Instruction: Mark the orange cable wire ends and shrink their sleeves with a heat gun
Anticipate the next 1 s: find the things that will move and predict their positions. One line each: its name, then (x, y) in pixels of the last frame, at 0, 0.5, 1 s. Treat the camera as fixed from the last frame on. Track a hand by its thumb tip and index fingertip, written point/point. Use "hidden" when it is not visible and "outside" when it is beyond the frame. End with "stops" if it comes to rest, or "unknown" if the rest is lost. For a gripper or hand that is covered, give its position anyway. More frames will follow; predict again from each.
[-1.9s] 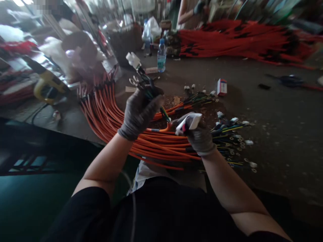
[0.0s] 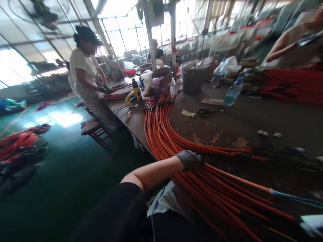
orange cable with white connector: (207, 166) (257, 182) hidden
left hand: (205, 163)/(205, 160) (248, 183)/(246, 176) (250, 155)/(248, 151)

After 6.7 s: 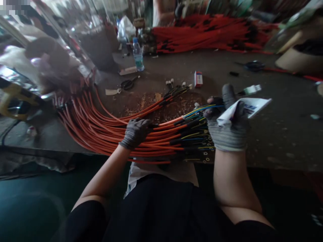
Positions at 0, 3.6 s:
white glue tube: (242, 109) (169, 129)
left hand: (147, 127)/(146, 126) (150, 83)/(147, 88)
right hand: (240, 99)/(218, 90) (165, 129)/(163, 128)

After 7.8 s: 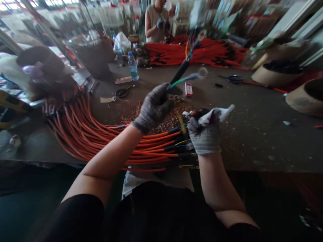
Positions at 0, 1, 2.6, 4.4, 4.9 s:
white glue tube: (215, 116) (159, 133) (172, 142) (202, 116) (212, 94)
orange cable with white connector: (122, 126) (114, 130) (121, 133) hidden hidden
orange cable with white connector: hidden hidden hidden (143, 120) (148, 126)
left hand: (179, 101)/(175, 97) (132, 134)/(146, 113) (200, 189)/(195, 181) (160, 114)/(159, 112) (175, 114)/(177, 112)
right hand: (210, 111)/(197, 119) (157, 129)/(156, 128) (170, 143)/(166, 144) (202, 114)/(194, 112) (213, 85)/(195, 87)

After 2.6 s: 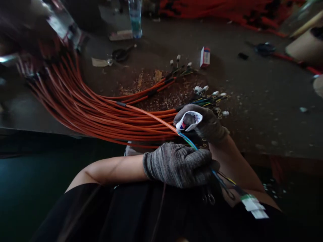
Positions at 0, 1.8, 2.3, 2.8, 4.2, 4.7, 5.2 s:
white glue tube: (189, 120) (229, 90) (270, 49) (260, 61) (183, 97) (172, 79) (172, 90)
orange cable with white connector: hidden (145, 93) (156, 99) (159, 98) (119, 103) (123, 104) (125, 103)
left hand: (217, 174)/(207, 163) (167, 87)/(166, 84) (193, 85)/(193, 83) (200, 81)/(198, 77) (146, 94)/(170, 66) (154, 15)/(152, 40) (140, 77)/(149, 71)
right hand: (187, 120)/(180, 122) (229, 87)/(218, 84) (284, 29)/(243, 36) (267, 48)/(225, 64) (173, 95)/(168, 92) (161, 76)/(160, 70) (167, 89)/(163, 87)

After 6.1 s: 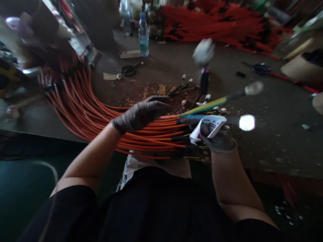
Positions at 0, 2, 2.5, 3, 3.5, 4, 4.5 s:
white glue tube: (208, 126) hidden (208, 107) (175, 115) (186, 101) (169, 103) (190, 125)
orange cable with white connector: hidden hidden (132, 115) (124, 114) (130, 117) (127, 116) (133, 117)

